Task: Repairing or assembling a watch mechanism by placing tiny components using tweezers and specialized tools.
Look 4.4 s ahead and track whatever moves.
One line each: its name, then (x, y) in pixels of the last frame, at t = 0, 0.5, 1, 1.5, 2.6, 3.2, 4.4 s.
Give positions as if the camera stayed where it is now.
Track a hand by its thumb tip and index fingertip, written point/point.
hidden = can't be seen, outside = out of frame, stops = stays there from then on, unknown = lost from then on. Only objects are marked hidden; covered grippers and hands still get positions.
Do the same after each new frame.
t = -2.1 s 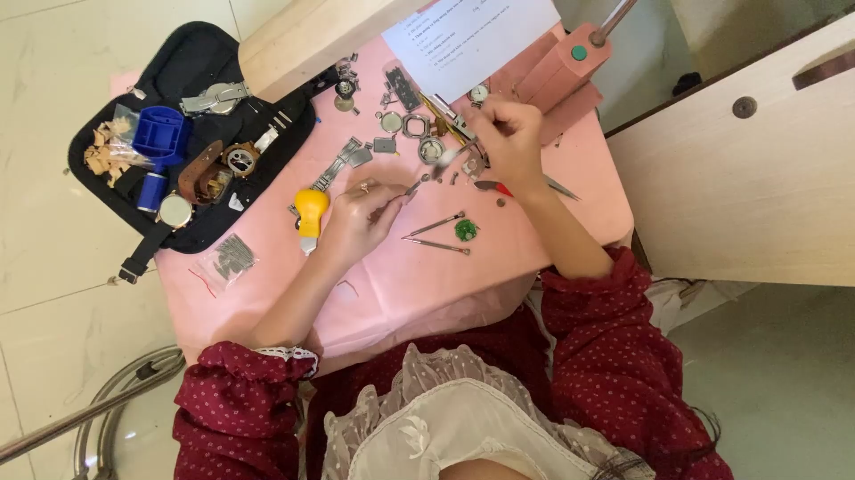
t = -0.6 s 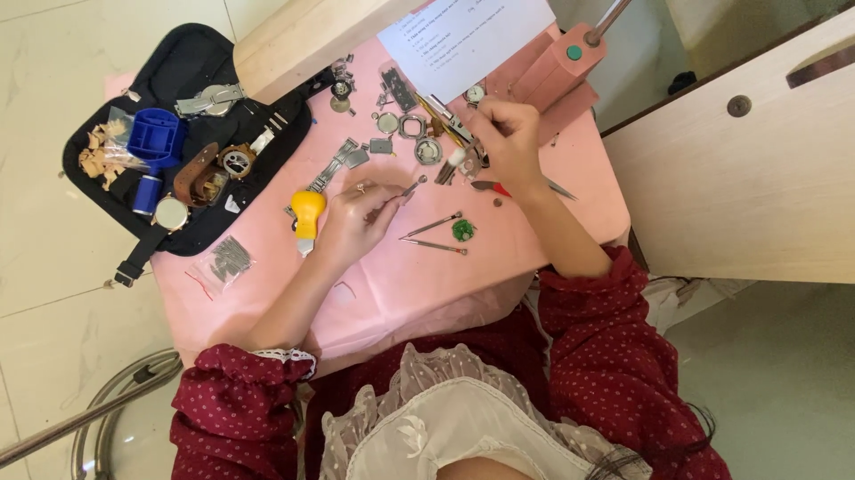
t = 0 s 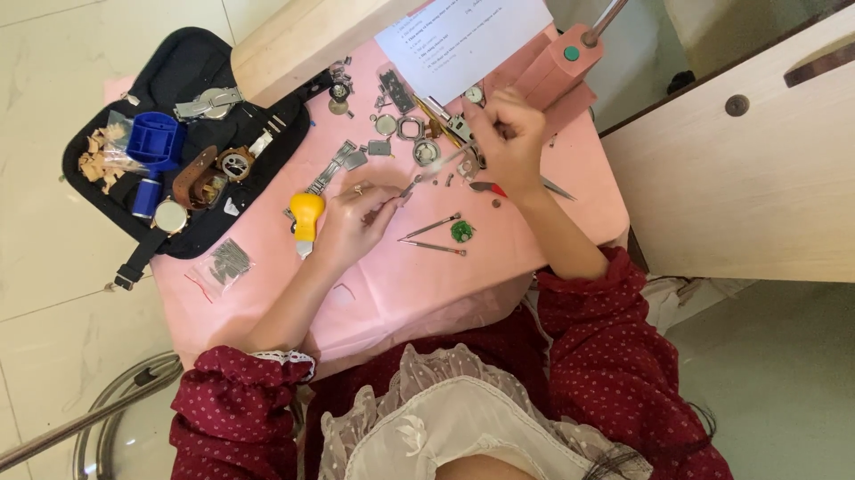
small watchmaker's hammer with white tip: (456, 153) (460, 151) (453, 153) (458, 151) (461, 153) (440, 180) (439, 219)
right hand: (463, 101)/(487, 142) (456, 107)/(478, 143) (465, 100)/(498, 140) (469, 98)/(503, 137) (460, 105)/(495, 144) (408, 190)/(414, 156) (407, 187)/(405, 186)

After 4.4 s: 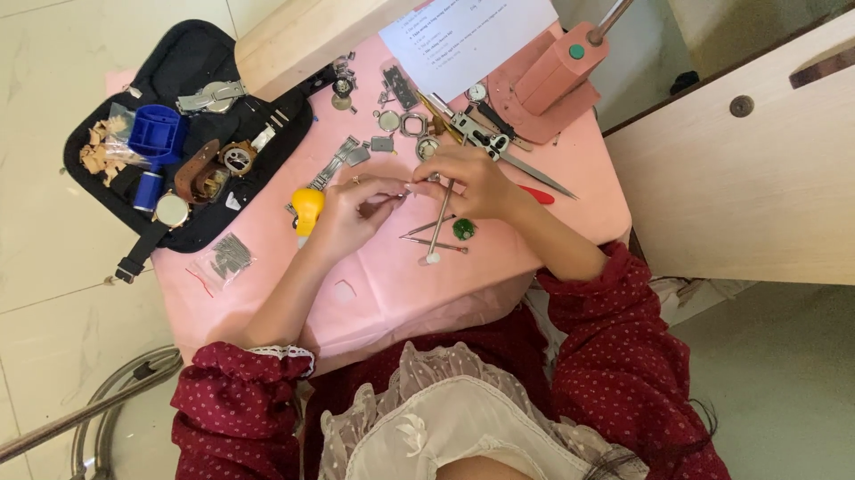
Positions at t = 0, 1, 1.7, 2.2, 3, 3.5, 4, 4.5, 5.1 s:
small watchmaker's hammer with white tip: (442, 216) (430, 225) (428, 229) (426, 230) (430, 225) (431, 230) (431, 230) (431, 228) (435, 211)
right hand: (410, 184)/(409, 182) (404, 197)/(410, 196) (405, 196)/(410, 198) (407, 194)/(410, 196) (404, 188)/(409, 186) (408, 191)/(409, 192) (408, 190)/(411, 190) (405, 184)/(412, 187) (407, 167)/(410, 176)

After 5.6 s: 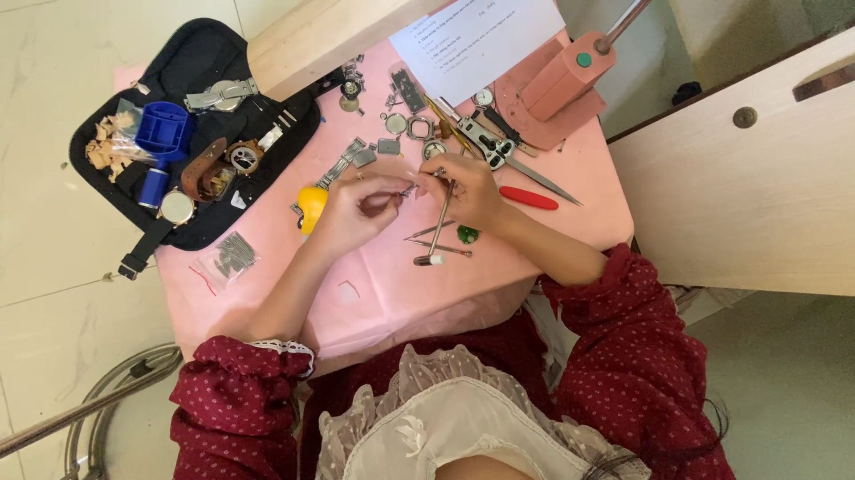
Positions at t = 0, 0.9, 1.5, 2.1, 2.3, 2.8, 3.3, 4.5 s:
left hand: (399, 203)/(409, 187) (392, 194)/(405, 183) (401, 197)/(407, 190) (399, 193)/(407, 189) (394, 195)/(402, 190) (398, 196)/(405, 190) (401, 197)/(402, 188) (387, 181)/(392, 162)
right hand: (414, 170)/(416, 179) (415, 170)/(416, 178) (411, 175)/(416, 177) (416, 177)/(421, 179) (425, 167)/(430, 169) (421, 168)/(426, 173) stops

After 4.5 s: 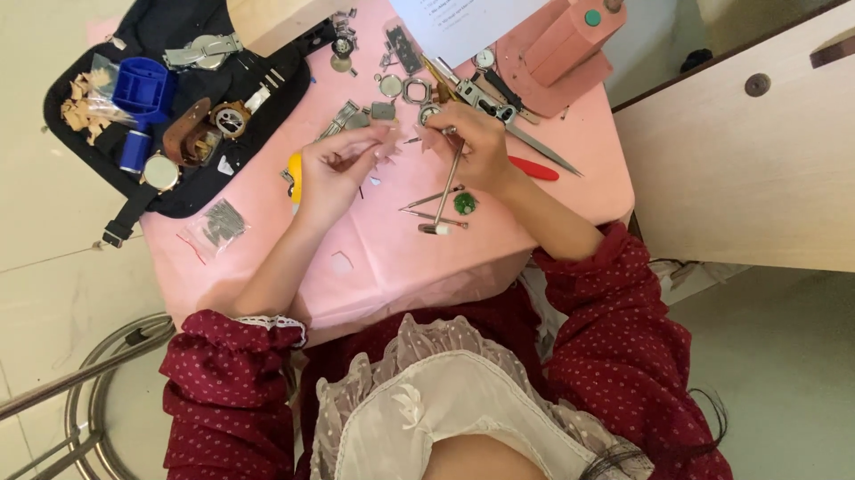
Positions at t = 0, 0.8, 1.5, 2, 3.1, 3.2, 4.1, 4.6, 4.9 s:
small watchmaker's hammer with white tip: (449, 184) (448, 183) (444, 186) (445, 186) (440, 190) (438, 191) (434, 196) stops
small metal watch band link piece: (412, 140) (412, 140) (412, 140) (410, 139) (400, 149) (399, 150) stops
left hand: (381, 148)/(387, 127) (370, 140)/(370, 124) (379, 148)/(369, 137) (399, 157)/(399, 156) (384, 151)/(389, 151) stops
right hand: (417, 129)/(418, 134) (419, 127)/(422, 134) (414, 133)/(417, 134) (418, 133)/(420, 134) (407, 142)/(410, 143) (404, 144)/(407, 144) (402, 152)/(407, 152) stops

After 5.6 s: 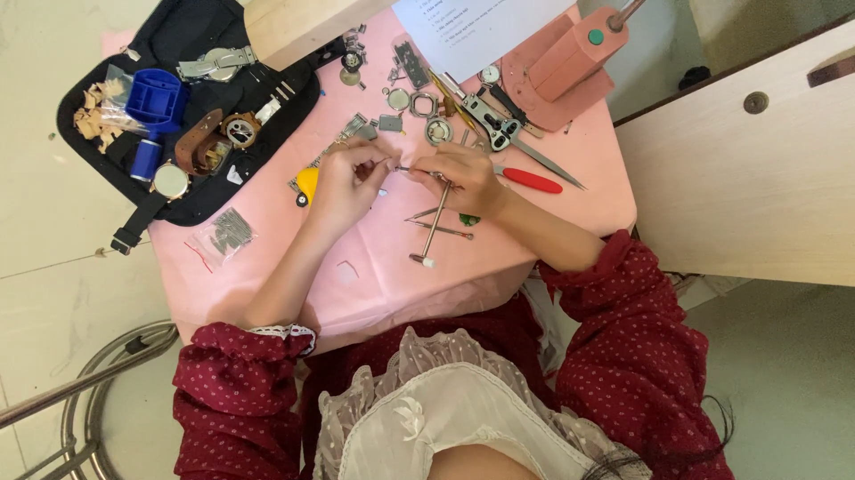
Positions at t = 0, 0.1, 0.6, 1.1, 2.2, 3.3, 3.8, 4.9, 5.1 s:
small watchmaker's hammer with white tip: (437, 215) (437, 215) (442, 196) (441, 194) (437, 218) (430, 223) stops
small metal watch band link piece: (402, 168) (402, 168) (404, 163) (403, 164) (402, 172) (400, 172) (401, 173) (398, 187) (399, 181)
left hand: (391, 163)/(392, 168) (391, 164)/(392, 168) (391, 165)/(394, 166) (394, 165)/(398, 167) (393, 164)/(394, 170) (394, 167)/(394, 170) (390, 168)/(397, 169) (397, 184)/(401, 186) (400, 180)/(405, 179)
right hand: (411, 170)/(413, 172) (413, 170)/(413, 172) (410, 145)/(410, 157) (411, 146)/(412, 161) (411, 176)/(412, 177) (410, 174)/(408, 174) (409, 172)/(409, 174) (403, 186)/(398, 185) (406, 182)/(401, 181)

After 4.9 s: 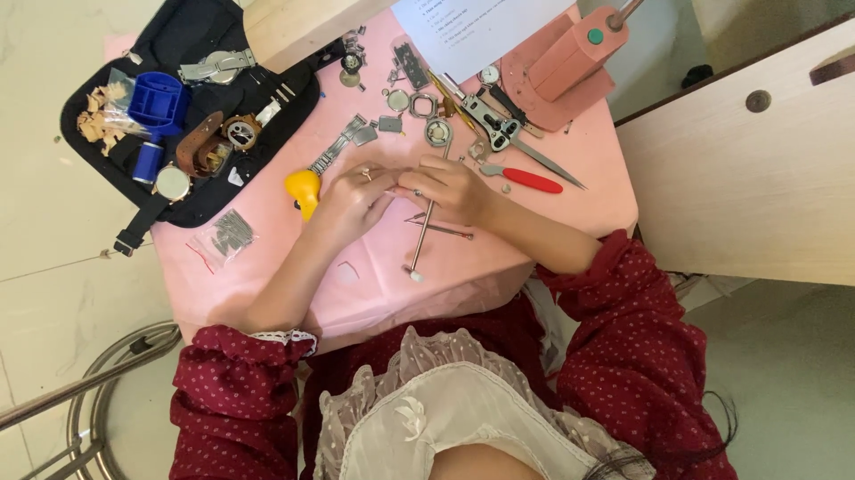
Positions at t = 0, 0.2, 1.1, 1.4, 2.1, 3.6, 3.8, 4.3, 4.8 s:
small watchmaker's hammer with white tip: (426, 224) (429, 222) (431, 225) (436, 223) (435, 226) (432, 225) (450, 219) (457, 150) (448, 141)
small metal watch band link piece: (397, 188) (399, 182) (400, 176) (399, 175) (398, 176) (402, 178) (413, 178) stops
right hand: (402, 186)/(398, 185) (405, 183)/(400, 182) (406, 183)/(404, 184) (410, 177)/(407, 176) (410, 184)/(410, 181) (402, 179)/(399, 177) (412, 188)/(410, 162) (443, 165)/(446, 134) (452, 119)/(468, 134)

